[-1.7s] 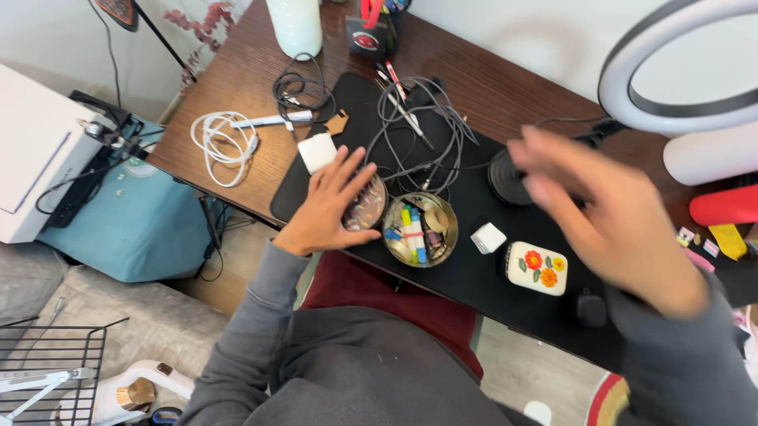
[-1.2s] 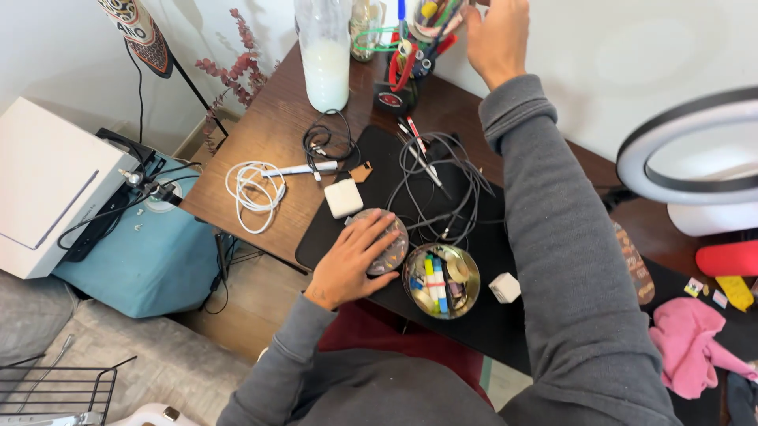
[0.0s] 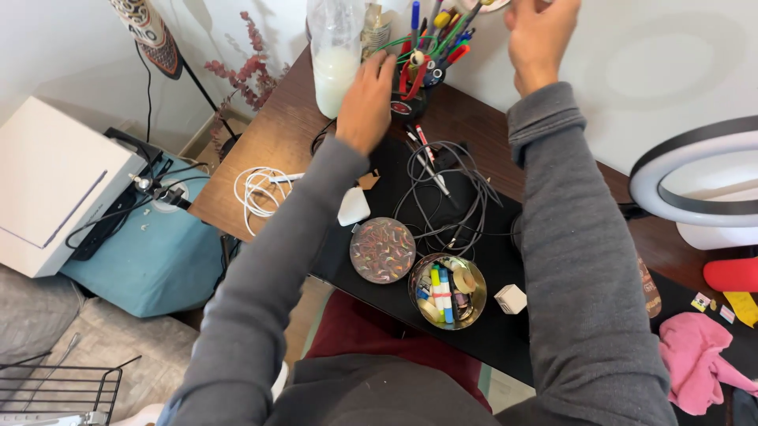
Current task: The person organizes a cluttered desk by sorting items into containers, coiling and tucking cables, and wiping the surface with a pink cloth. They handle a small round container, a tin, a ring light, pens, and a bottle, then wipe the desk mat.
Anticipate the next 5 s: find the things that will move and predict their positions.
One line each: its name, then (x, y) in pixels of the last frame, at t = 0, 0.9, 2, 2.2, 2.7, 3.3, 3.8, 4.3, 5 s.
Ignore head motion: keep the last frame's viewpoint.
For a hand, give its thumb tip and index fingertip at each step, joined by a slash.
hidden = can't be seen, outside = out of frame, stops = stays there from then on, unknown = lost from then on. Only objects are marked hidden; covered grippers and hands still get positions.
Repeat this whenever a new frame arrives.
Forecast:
round patterned tin lid: (383, 250) (383, 250) (383, 250) (383, 250) (383, 250) (414, 251) (497, 312) (424, 267) (424, 267)
small white charger cube: (510, 299) (510, 299) (510, 299) (510, 299) (543, 288) (535, 294) stops
small brown cardboard tag: (368, 180) (368, 180) (368, 180) (368, 180) (368, 180) (368, 180) (368, 180) (368, 180) (410, 171)
left hand: (375, 92)/(393, 54) (388, 76)/(401, 44) (419, 308)/(414, 229) (404, 280)/(399, 215) (405, 271)/(401, 211) (416, 286)/(401, 211) (475, 355)/(484, 271) (403, 237)/(417, 202) (398, 163)/(410, 159)
right hand: outside (507, 239)/(500, 190) (524, 329)/(578, 291) (505, 318)/(547, 269) (519, 300)/(552, 274) (493, 337)/(527, 269) (464, 326)/(521, 280) (477, 325)/(528, 283) (495, 323)/(531, 295)

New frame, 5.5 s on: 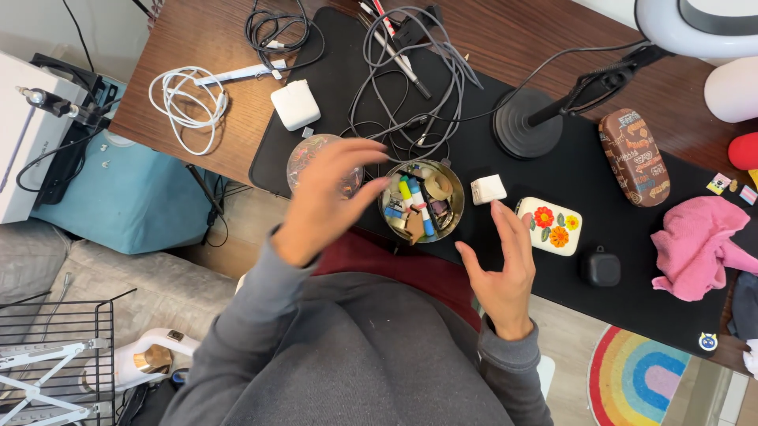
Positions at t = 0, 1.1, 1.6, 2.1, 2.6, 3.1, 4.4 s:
round patterned tin lid: (320, 163) (330, 176) (429, 202) (422, 202) (423, 198) (432, 206) (426, 209)
round metal tin: (422, 201) (422, 201) (422, 201) (422, 201) (417, 210) (425, 219) (423, 220)
small brown cardboard tag: (413, 224) (456, 212) hidden hidden hidden hidden hidden
left hand: (388, 185)/(388, 158) (370, 224)/(323, 127) (433, 250)/(451, 171) (461, 229)/(472, 169) (466, 213)/(484, 177) (450, 249)/(459, 170) (431, 251)/(457, 181)
right hand: (458, 242)/(495, 207) (454, 225)/(462, 212) (460, 250)/(488, 183) (467, 224)/(473, 198) (469, 221)/(483, 196) (457, 221)/(474, 195) (394, 242)/(481, 181)

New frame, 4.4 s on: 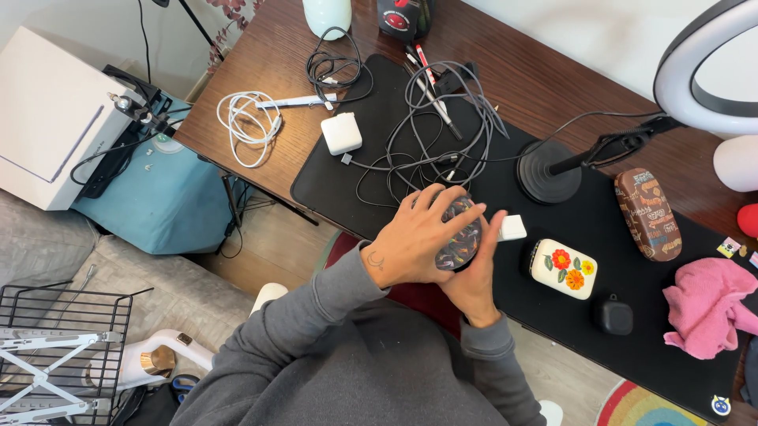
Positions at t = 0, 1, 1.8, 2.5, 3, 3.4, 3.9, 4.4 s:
round patterned tin lid: (450, 231) (403, 128) (403, 128) (403, 128) (403, 128) (406, 125) (420, 145) (463, 218)
round metal tin: (452, 238) (463, 219) (463, 219) (463, 219) (463, 219) (463, 219) (463, 219) (465, 226)
coiled black cable: (338, 71) (334, 65) (472, 208) (457, 232) (454, 222) (452, 220) (452, 220) hidden
left hand: (449, 273)/(481, 208) (298, 79)/(325, 63) (443, 227)/(443, 219) (458, 276)/(466, 195) (447, 235)/(463, 179) (403, 173)/(407, 88) (416, 194)/(425, 90) (457, 261)/(489, 187)
right hand: (413, 261)/(503, 211) (428, 265)/(530, 231) (464, 246)/(521, 215) (471, 229)/(465, 203) (435, 242)/(460, 201) (421, 253)/(455, 197) (423, 268)/(503, 212) (430, 249)/(517, 218)

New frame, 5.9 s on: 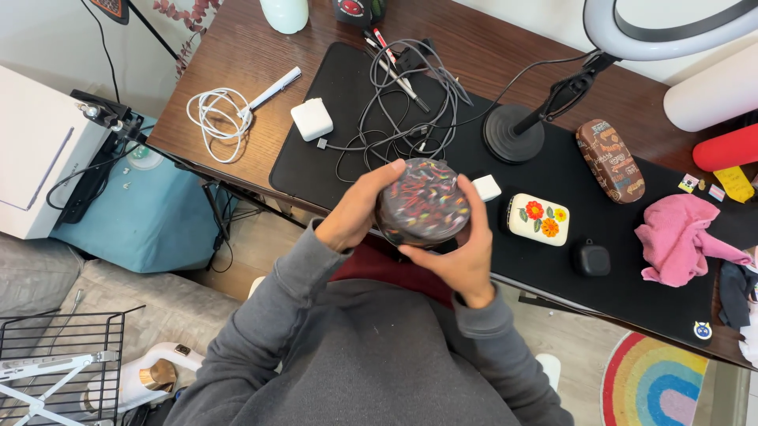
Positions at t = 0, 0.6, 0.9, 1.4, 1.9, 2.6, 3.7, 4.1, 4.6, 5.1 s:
round patterned tin lid: (423, 200) (421, 208) (416, 211) (422, 217) (414, 211) (429, 222) (413, 250) (410, 232) (409, 241) (406, 237)
round metal tin: (423, 213) (419, 222) (415, 224) (422, 227) (414, 220) (429, 230) (414, 263) (410, 243) (409, 251) (406, 248)
pink cloth: (681, 239) (681, 239) (681, 239) (681, 239) (681, 239) (702, 219) (406, 223) (419, 187) (406, 190) (404, 191)
left hand: (411, 162)/(423, 170) (404, 171)/(415, 158) (395, 180)/(413, 161) (446, 269)/(453, 198) (423, 277)/(431, 287) (387, 227)/(428, 197) (401, 245)/(418, 236) (390, 229)/(421, 212) (387, 227)/(415, 216) (378, 224)/(404, 207)
right hand: (402, 250)/(463, 179) (412, 258)/(476, 175) (435, 247)/(449, 187) (461, 226)/(450, 190) (465, 207)/(426, 204) (659, 235)/(700, 216) (414, 221)/(421, 222) (426, 209)/(421, 206) (413, 205)/(404, 205) (413, 201)/(410, 203)

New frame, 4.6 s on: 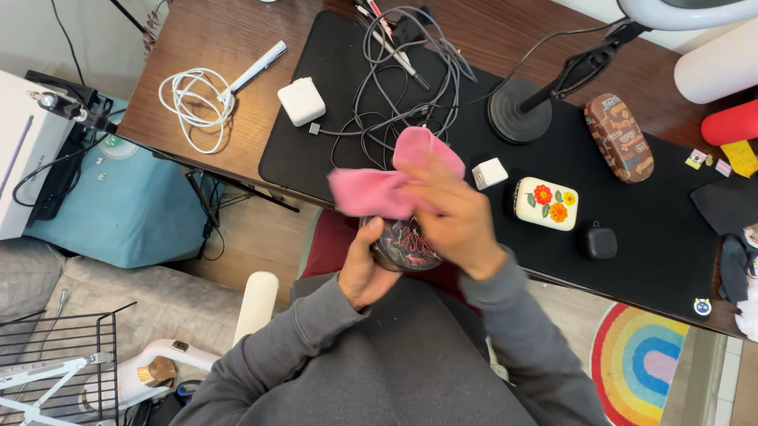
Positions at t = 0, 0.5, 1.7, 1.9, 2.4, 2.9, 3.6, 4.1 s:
round patterned tin lid: (403, 231) (399, 226) (383, 201) (367, 197) (402, 64) outside outside outside
round metal tin: (403, 241) (399, 238) (382, 213) (366, 208) (400, 83) outside outside outside
pink cloth: (397, 178) (395, 179) (388, 217) (443, 212) stops
ring light on black stand: (586, 63) (586, 63) (586, 63) (586, 63) (586, 63) (586, 63) (586, 63) (539, 66)
left hand: (379, 217)/(407, 204) (369, 215)/(395, 194) (348, 210)/(355, 175) (316, 189)/(362, 160) (352, 32)/(399, 45) (428, 78)/(418, 28) (406, 89)/(395, 63) (389, 64)/(368, 39)
right hand: (405, 194)/(395, 195) (404, 190)/(401, 192) (389, 239)/(387, 246) (454, 202)/(458, 200) (408, 80)/(425, 50) outside (530, 150)/(516, 154) (539, 77)/(532, 64)

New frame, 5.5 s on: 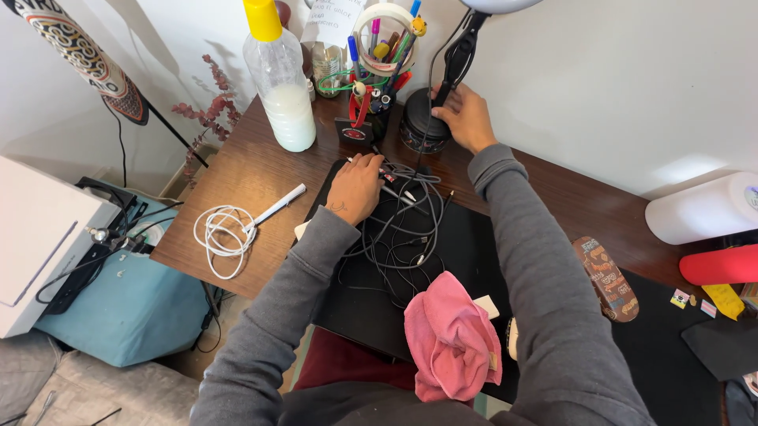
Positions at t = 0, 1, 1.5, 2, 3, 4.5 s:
ring light on black stand: (463, 50) (462, 109) stops
long gray cable: (405, 211) (404, 226) (357, 230) (355, 277) (391, 293) (379, 299)
left hand: (379, 182)/(380, 158) (355, 135)/(363, 130) (306, 150)/(327, 132) (385, 227)/(397, 223) (412, 205)/(403, 215) (386, 204)/(380, 198)
right hand: (429, 110)/(435, 88) (409, 205)/(406, 207) (408, 186)/(409, 167) (435, 153)/(427, 156) (410, 214)/(423, 204) (402, 214)/(394, 204)

